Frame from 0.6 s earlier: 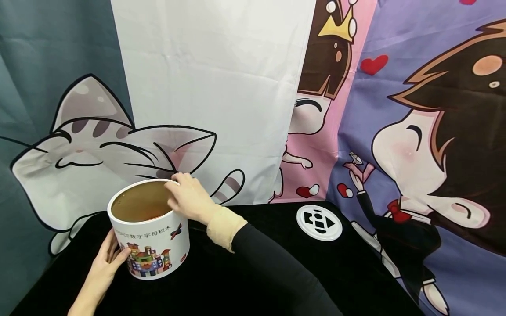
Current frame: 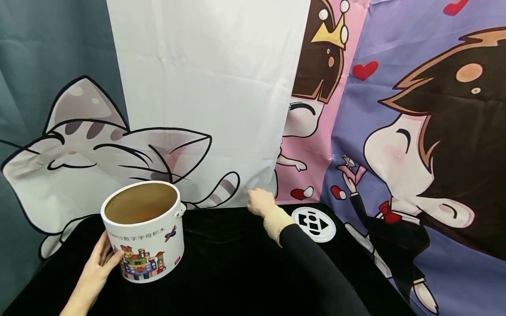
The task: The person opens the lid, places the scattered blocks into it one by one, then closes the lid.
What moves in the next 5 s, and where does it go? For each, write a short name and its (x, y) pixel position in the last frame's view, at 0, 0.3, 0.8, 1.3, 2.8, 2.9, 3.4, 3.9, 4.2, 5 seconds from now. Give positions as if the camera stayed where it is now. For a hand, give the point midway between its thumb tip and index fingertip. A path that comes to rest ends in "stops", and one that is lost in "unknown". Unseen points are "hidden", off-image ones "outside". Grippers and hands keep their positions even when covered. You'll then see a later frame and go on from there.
white round lid with shape cutouts: (314, 224) (314, 224) (314, 224) (313, 224) hidden (318, 223) (309, 212) (290, 203) (269, 195) (209, 181)
right hand: (250, 202) (275, 209) (318, 217) (334, 230) unknown

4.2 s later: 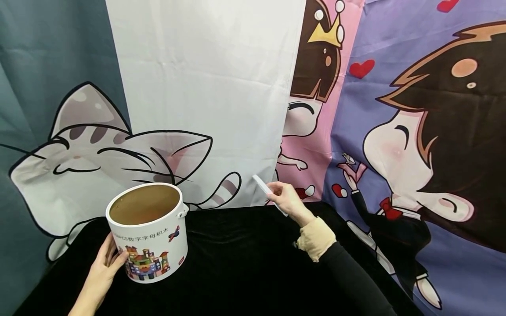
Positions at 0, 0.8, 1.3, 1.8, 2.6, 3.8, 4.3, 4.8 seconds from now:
white round lid with shape cutouts: (270, 194) (210, 180) (166, 187) (143, 202) stops
left hand: (117, 242) (117, 242) (116, 242) (117, 242) (113, 241) (118, 196) (115, 200) (114, 200)
right hand: (265, 193) (203, 195) (160, 209) (138, 226) (141, 220) (167, 190) stops

